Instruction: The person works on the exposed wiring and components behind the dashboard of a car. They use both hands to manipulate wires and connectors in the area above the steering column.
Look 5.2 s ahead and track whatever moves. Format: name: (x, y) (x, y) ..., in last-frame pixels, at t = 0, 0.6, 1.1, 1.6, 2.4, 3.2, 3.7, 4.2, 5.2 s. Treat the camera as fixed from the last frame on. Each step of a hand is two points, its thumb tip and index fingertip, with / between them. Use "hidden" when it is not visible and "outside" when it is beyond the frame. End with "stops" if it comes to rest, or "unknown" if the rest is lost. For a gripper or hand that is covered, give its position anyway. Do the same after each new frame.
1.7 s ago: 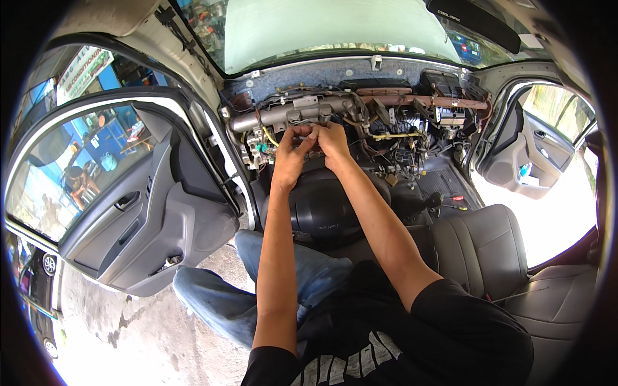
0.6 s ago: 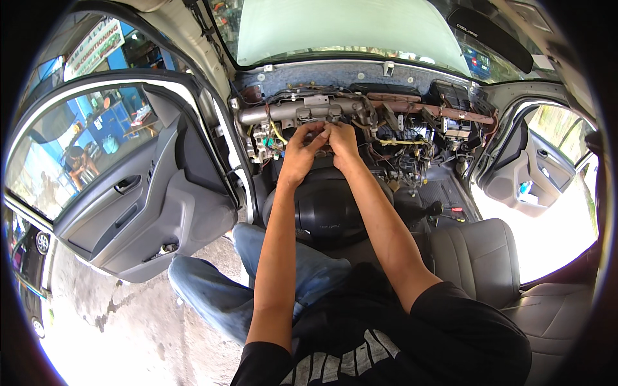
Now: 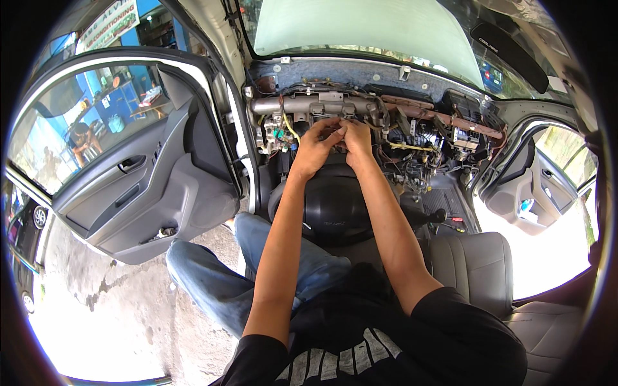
right hand: (342, 120)/(337, 121) (342, 123)/(337, 121) (340, 127)/(335, 121) (340, 126)/(335, 122) (338, 128)/(335, 123) (339, 130)/(336, 124) (340, 129)/(336, 123) (341, 113)/(340, 111) (219, 14)/outside

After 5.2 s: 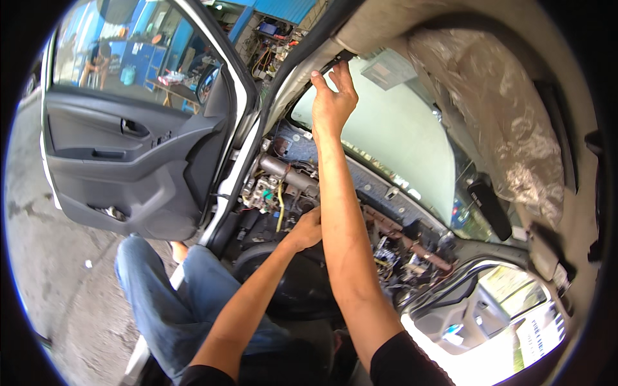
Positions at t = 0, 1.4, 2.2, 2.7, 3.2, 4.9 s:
left hand: (336, 224)/(334, 210) (339, 226)/(335, 222) (343, 226)/(336, 224) (341, 224)/(335, 225) (339, 224)/(333, 224) (328, 224)/(324, 224)
right hand: (315, 74)/(342, 62) (317, 94)/(329, 79) (324, 94)/(331, 80) (352, 58)/(361, 55) (349, 56)/(357, 62) (333, 50)/(343, 50)

